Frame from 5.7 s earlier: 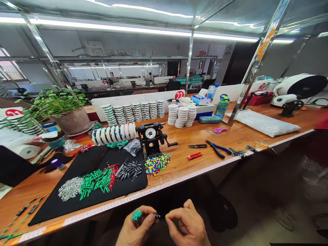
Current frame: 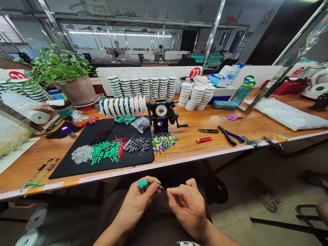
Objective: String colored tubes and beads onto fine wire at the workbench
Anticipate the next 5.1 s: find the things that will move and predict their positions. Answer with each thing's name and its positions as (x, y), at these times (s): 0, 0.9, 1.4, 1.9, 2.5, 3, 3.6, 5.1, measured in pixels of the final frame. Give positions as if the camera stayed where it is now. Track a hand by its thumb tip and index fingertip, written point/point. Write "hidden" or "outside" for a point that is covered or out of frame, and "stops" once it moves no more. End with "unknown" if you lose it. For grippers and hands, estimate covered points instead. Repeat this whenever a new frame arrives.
bunch of green beads on wire loops: (143, 184) hidden hidden (144, 176) (119, 161) (152, 176) (151, 188) (154, 190)
fine line strung with green and black tubes: (163, 189) hidden hidden hidden hidden (166, 180) (162, 190) (163, 193)

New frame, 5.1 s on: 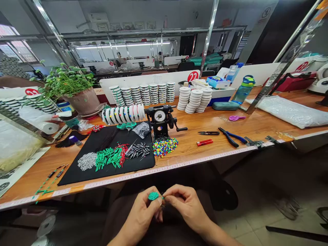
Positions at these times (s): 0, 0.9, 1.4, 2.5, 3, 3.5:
bunch of green beads on wire loops: (153, 196) (146, 201) (122, 196) (122, 133) stops
left hand: (165, 196)/(160, 209) (162, 197)/(163, 205) (146, 192)/(143, 201) (113, 138)/(113, 135) unknown
right hand: (164, 196)/(162, 200) (163, 195)/(160, 194) (167, 197)/(169, 201) (182, 177)/(181, 185) (180, 171)/(180, 173) (208, 128)/(204, 129)

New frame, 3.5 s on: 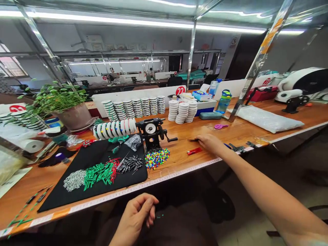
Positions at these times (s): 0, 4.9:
left hand: (157, 197)/(158, 206) (153, 204)/(151, 202)
right hand: (198, 138)/(194, 139) (167, 195)/(167, 203)

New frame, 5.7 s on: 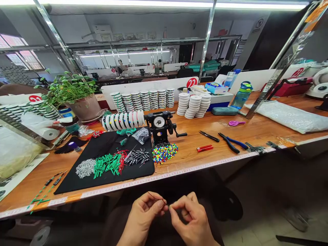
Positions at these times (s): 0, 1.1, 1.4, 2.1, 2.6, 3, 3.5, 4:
left hand: (167, 202)/(163, 202) (169, 200)/(164, 200) (170, 201)/(164, 200) (170, 201)/(166, 202) (167, 201)/(164, 208) (161, 199)/(161, 208) (161, 201)/(161, 209) (159, 203)/(160, 209)
right hand: (174, 207)/(172, 215) (174, 207)/(172, 216) (174, 207)/(173, 215) (173, 205)/(171, 214) (172, 203)/(171, 212) (166, 206)/(166, 206) (166, 205)/(169, 210) (167, 207)/(165, 211)

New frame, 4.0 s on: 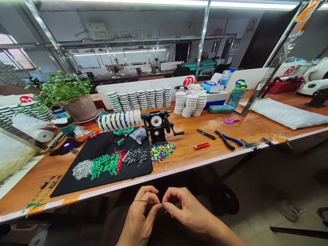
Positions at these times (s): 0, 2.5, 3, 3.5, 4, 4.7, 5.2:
fine line strung with green and black tubes: (162, 204) hidden hidden hidden (172, 208) (184, 220) (178, 214)
left hand: (158, 201)/(159, 208) (80, 186)/(80, 189) (81, 184)/(79, 188) (86, 188)/(90, 191) (156, 198)/(157, 206) (156, 197)/(153, 191) (160, 202)/(154, 206)

